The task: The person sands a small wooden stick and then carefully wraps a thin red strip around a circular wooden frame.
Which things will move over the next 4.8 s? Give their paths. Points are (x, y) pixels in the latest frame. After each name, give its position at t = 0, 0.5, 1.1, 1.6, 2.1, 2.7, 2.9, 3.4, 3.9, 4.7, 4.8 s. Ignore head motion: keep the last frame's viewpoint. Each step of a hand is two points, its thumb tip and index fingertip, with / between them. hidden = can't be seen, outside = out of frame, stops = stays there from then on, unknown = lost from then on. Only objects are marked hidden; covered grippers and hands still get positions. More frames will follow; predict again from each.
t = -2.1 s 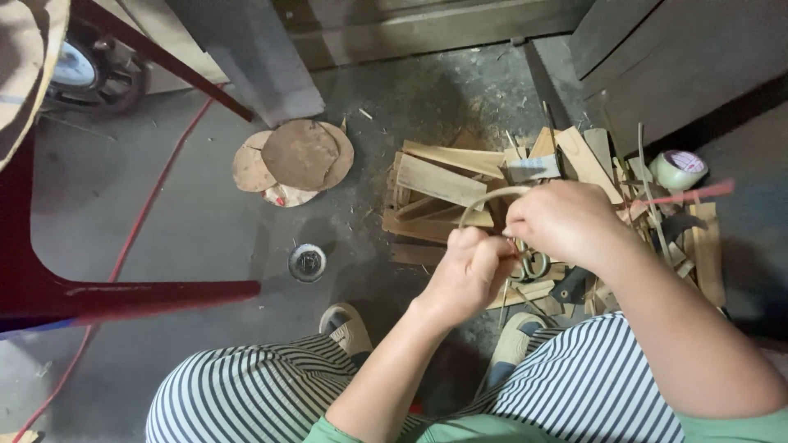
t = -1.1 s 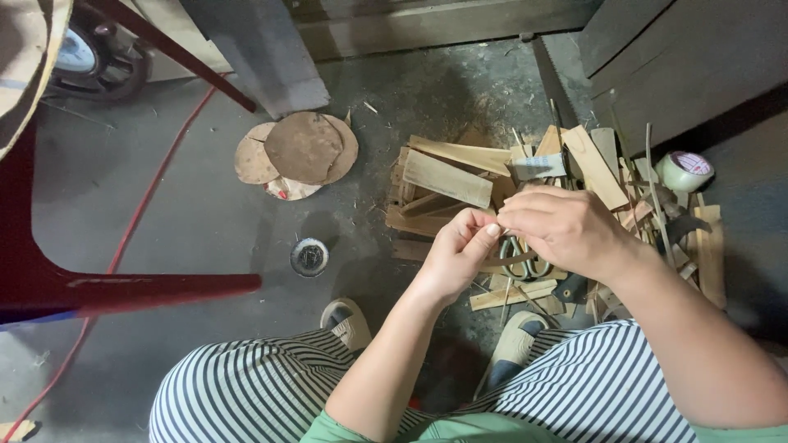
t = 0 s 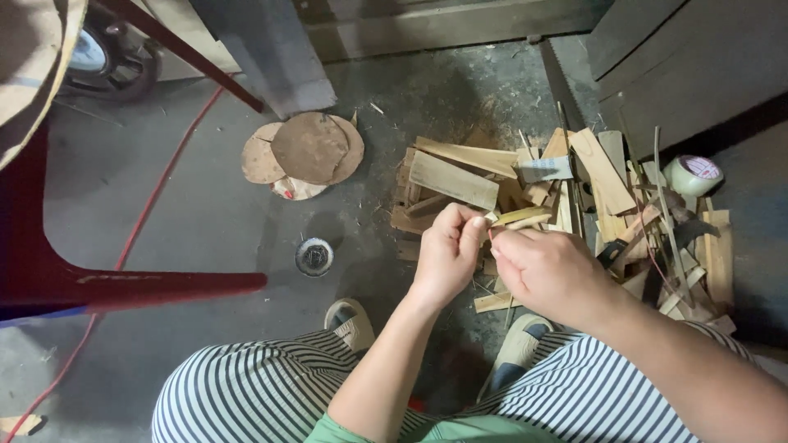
bamboo hoop: (520, 218) (513, 211) (512, 220) (498, 199) (507, 213) (516, 223) (509, 205) (500, 201) (505, 222) (516, 233) (516, 234)
thin red strip: (491, 231) (599, 234) (521, 204) (483, 225) (628, 208) (529, 195) (500, 226) (489, 224) (511, 238) (532, 244) (533, 247)
left hand: (482, 219)/(485, 226) (523, 261)/(520, 253) (484, 227)/(490, 225) (463, 207)/(470, 207) (502, 244)/(505, 235) (498, 238)/(499, 230) (474, 219)/(477, 214) (469, 213)/(470, 210) (500, 252)/(498, 245) (527, 262)/(528, 245) (528, 261)/(527, 249)
right hand: (502, 250)/(508, 262) (530, 222)/(520, 228) (522, 193)/(525, 198) (502, 240)/(495, 253) (514, 209)/(503, 215) (512, 202)/(507, 197) (513, 221)/(508, 223) (506, 243)/(496, 248) (526, 227)/(524, 229) (531, 225)/(531, 230) (532, 228)/(532, 235)

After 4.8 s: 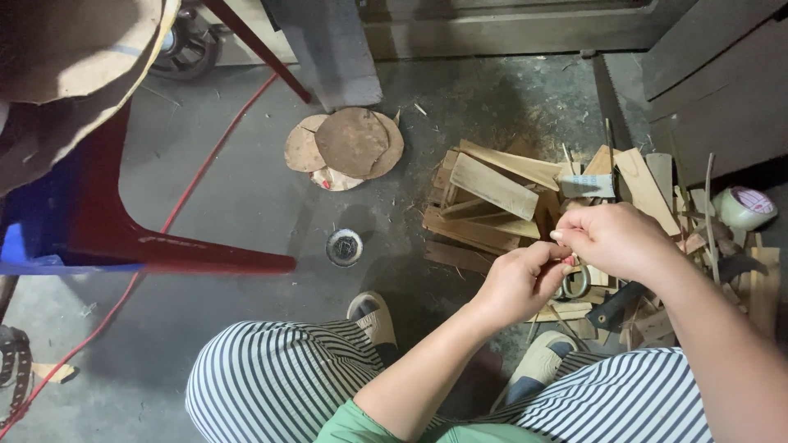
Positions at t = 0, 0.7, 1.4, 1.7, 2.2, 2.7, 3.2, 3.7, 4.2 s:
bamboo hoop: (554, 240) (521, 221) (547, 222) (541, 209) (550, 209) (533, 199) (531, 193) (527, 207) (529, 217)
thin red strip: (568, 256) (516, 216) (516, 227) (521, 231) (532, 239) (535, 236) (537, 232) (528, 231) (544, 246)
left hand: (564, 268)/(564, 256) (480, 205)/(487, 208) (505, 228)/(506, 222) (516, 234)/(512, 225) (527, 251)/(526, 226) (531, 246)/(521, 219) (530, 253)/(536, 222) (533, 245)/(528, 229) (517, 235)/(517, 234)
right hand: (569, 236)/(567, 243) (557, 223)/(553, 211) (521, 250)/(518, 257) (527, 256)/(524, 266) (548, 234)/(541, 253) (547, 238)/(544, 252) (548, 231)/(537, 238) (540, 228)/(530, 232) (536, 249)/(532, 238)

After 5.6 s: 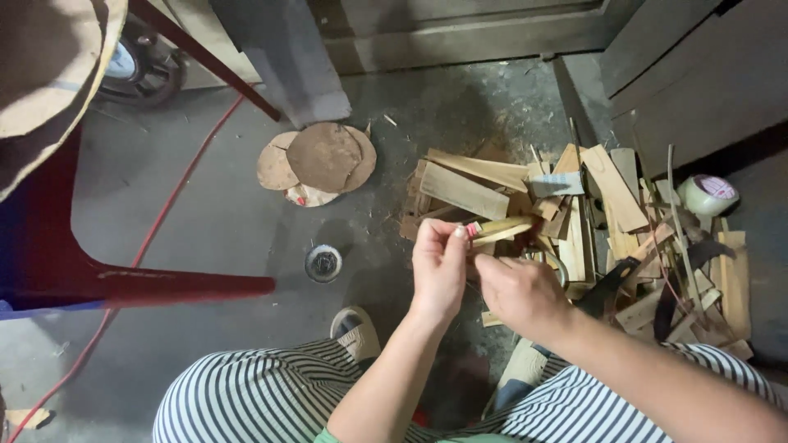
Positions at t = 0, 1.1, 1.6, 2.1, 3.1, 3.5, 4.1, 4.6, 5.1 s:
bamboo hoop: (502, 229) (512, 250) (512, 222) (514, 221) (506, 245) (504, 250) (501, 253) (504, 248) (504, 240)
thin red strip: (474, 231) (520, 260) (482, 229) (476, 223) (494, 233) (502, 235) (498, 235) (504, 247) (511, 249)
left hand: (463, 230)/(461, 233) (525, 276)/(526, 262) (484, 236)/(478, 229) (473, 226)/(470, 222) (492, 236)/(492, 228) (506, 244)/(504, 232) (490, 234)/(493, 241) (510, 252)/(499, 244) (511, 265)/(505, 256)
right hand: (491, 269)/(472, 270) (513, 239)/(506, 242) (512, 256)/(510, 246) (488, 248)/(487, 256) (507, 231)/(506, 238) (517, 232)/(512, 237) (511, 234)/(504, 238) (517, 239)/(507, 243) (527, 244)/(515, 236)

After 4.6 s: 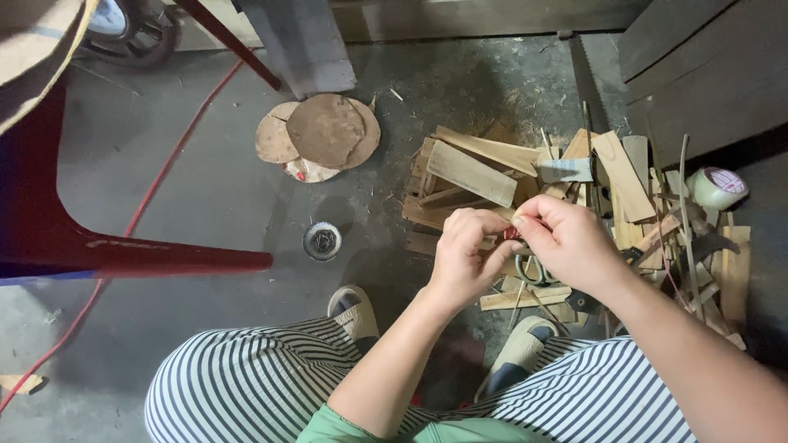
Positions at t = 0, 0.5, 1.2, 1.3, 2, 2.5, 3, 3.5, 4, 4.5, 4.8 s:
bamboo hoop: (511, 234) (513, 225) (513, 224) (513, 223) (502, 204) (520, 205) (518, 212) (516, 215) (510, 207) (495, 203) (493, 198)
thin red strip: (511, 233) (519, 235) (526, 212) (539, 203) (483, 196) (490, 198) (472, 228) (490, 211) (479, 202) (492, 192) (498, 184)
left hand: (518, 238)/(508, 230) (517, 251)/(512, 242) (514, 250)/(509, 232) (512, 242)/(499, 224) (509, 237)/(494, 225) (508, 221)/(509, 204) (507, 219)/(503, 222) (508, 219)/(506, 212) (517, 226)/(511, 219) (525, 235)/(519, 223) (527, 233)/(523, 218)
right hand: (525, 225)/(514, 229) (536, 231)/(524, 222) (528, 214)/(531, 189) (537, 209)/(550, 195) (512, 222)/(508, 227) (517, 216)/(515, 223) (519, 210)/(512, 216) (520, 208)/(513, 216) (518, 207)/(514, 215) (525, 208)/(519, 210) (526, 205)/(522, 206)

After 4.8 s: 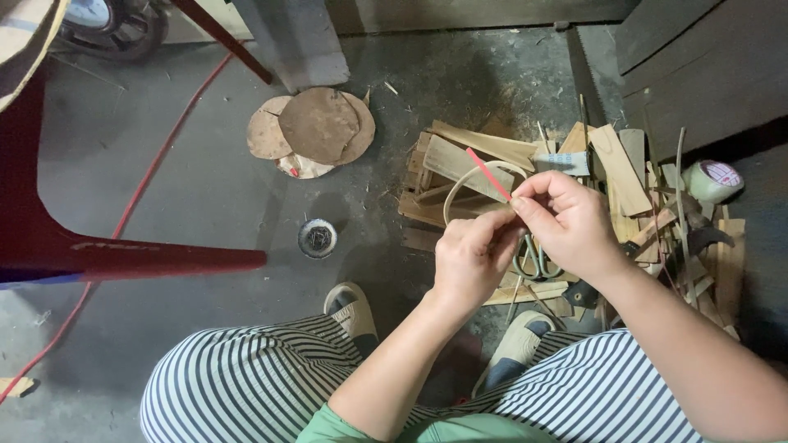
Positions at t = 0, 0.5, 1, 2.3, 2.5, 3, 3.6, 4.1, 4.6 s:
bamboo hoop: (488, 194) (507, 215) (506, 221) (491, 217) (496, 220) (528, 260) (520, 213) (524, 222) (505, 216)
thin red strip: (492, 180) (538, 180) (544, 178) (504, 200) (496, 215) (501, 221) (482, 222) (480, 224) (484, 232)
left hand: (522, 229)/(518, 214) (505, 225)/(502, 210) (510, 230)/(507, 213) (522, 250)/(528, 251) (529, 258)/(532, 259) (533, 266)/(524, 276) (483, 210)/(478, 211) (484, 213)/(478, 216) (500, 215)/(493, 216)
right hand: (521, 200)/(517, 201) (518, 204)/(512, 201) (525, 197)/(522, 208) (514, 220)/(515, 219) (512, 230)/(513, 237) (514, 231)/(515, 242) (509, 232)/(501, 206) (498, 243)/(483, 241) (506, 227)/(508, 252)

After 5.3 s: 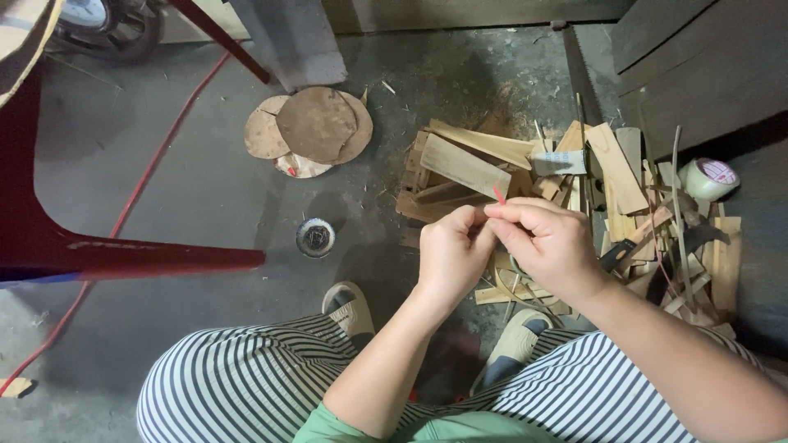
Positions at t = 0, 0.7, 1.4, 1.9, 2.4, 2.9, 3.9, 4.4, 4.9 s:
bamboo hoop: (517, 212) (511, 239) (525, 264) (507, 282) (514, 245) (515, 269) (504, 246) (488, 251) (494, 231)
thin red strip: (499, 199) (509, 206) (503, 227) (504, 246) (506, 227) (508, 238) (495, 224) (474, 210) (478, 210)
left hand: (494, 222)/(492, 226) (493, 221)/(499, 223) (494, 222)/(500, 230) (499, 246)/(496, 240) (503, 238)/(502, 234) (499, 230)/(498, 233) (491, 215)/(491, 220) (443, 195)/(446, 199) (444, 200)/(450, 203)
right hand: (497, 220)/(490, 214) (513, 206)/(512, 196) (515, 222)/(509, 231) (520, 240)/(512, 247) (521, 231)/(512, 229) (522, 227)/(514, 231) (504, 221)/(501, 232) (509, 220)/(513, 229) (509, 230)/(493, 222)

